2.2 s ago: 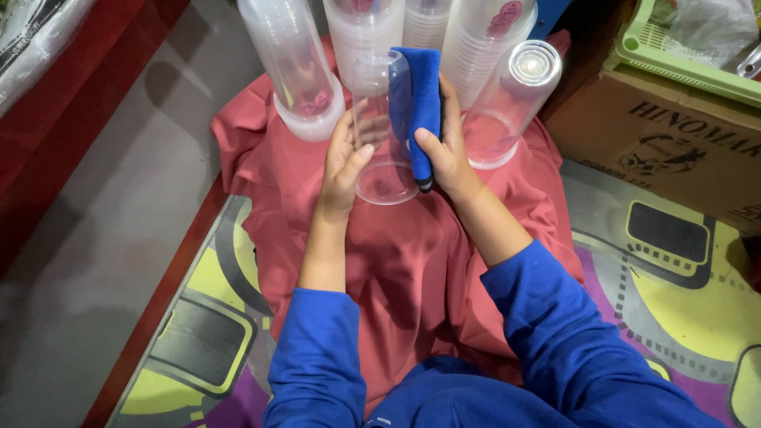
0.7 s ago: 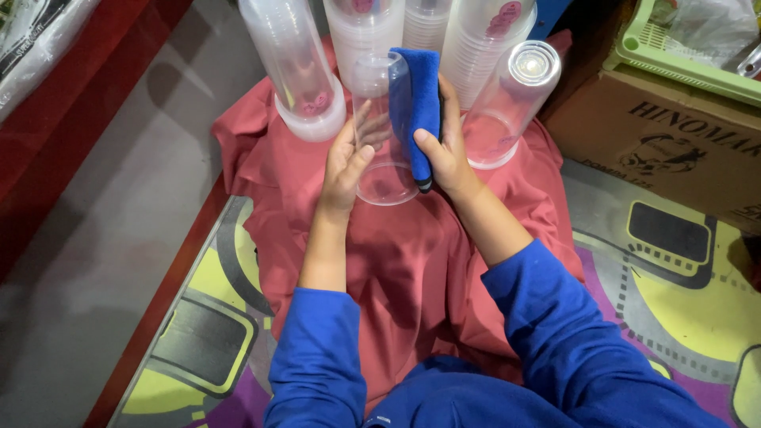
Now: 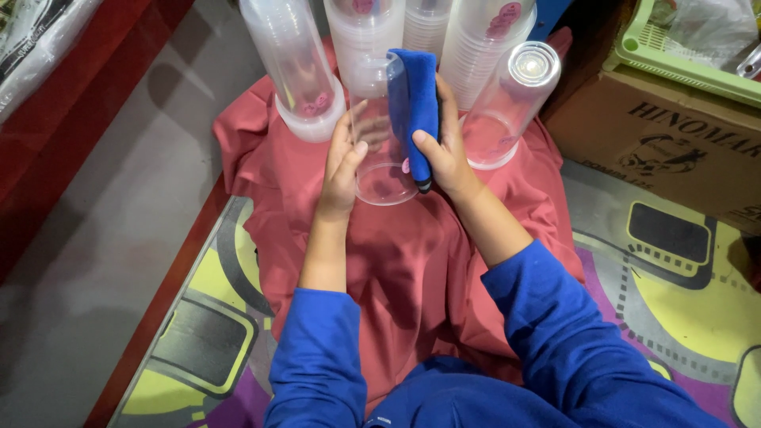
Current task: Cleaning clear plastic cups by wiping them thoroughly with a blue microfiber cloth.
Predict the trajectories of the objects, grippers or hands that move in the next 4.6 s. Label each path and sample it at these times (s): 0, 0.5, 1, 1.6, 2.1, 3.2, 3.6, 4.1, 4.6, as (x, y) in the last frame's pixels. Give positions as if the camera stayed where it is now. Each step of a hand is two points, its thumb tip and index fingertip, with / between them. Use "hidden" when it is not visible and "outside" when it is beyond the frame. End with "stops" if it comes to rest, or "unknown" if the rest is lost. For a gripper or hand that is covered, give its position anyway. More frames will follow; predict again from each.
left hand: (365, 143)/(365, 102) (359, 141)/(366, 102) (356, 139)/(365, 102) (380, 155)/(365, 102) (370, 145)/(363, 106) (395, 162)/(360, 101) (384, 155)/(363, 102) (373, 152)/(364, 102) (396, 160)/(363, 101)

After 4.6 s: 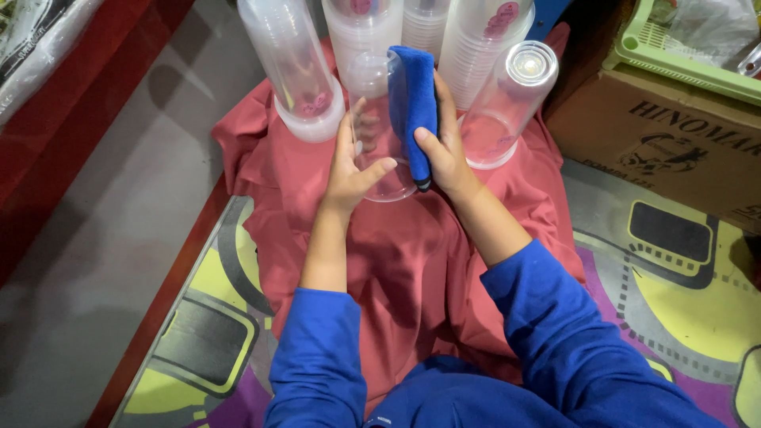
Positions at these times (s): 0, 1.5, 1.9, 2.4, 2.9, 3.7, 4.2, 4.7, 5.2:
left hand: (394, 160)/(361, 101) (378, 148)/(363, 106) (375, 151)/(369, 106) (373, 141)/(359, 102) (352, 134)/(364, 104) (373, 142)/(361, 104) (382, 148)/(363, 106) (373, 142)/(366, 103) (361, 140)/(359, 104)

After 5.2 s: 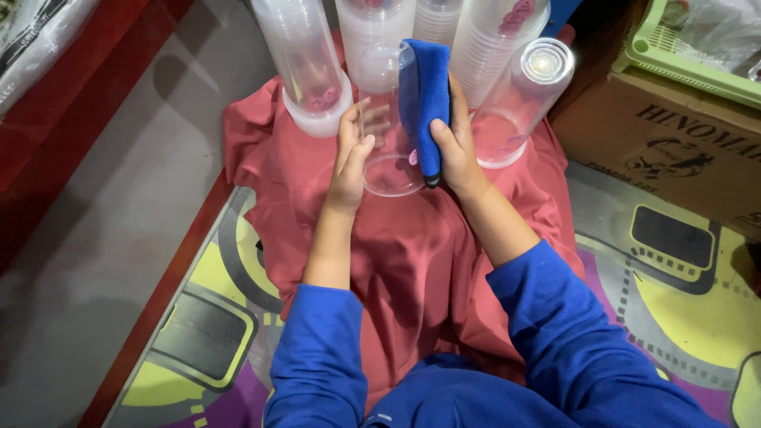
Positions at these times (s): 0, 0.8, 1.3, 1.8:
left hand: (369, 137)/(367, 101) (358, 125)/(371, 103) (394, 146)/(375, 105) (399, 157)/(363, 97)

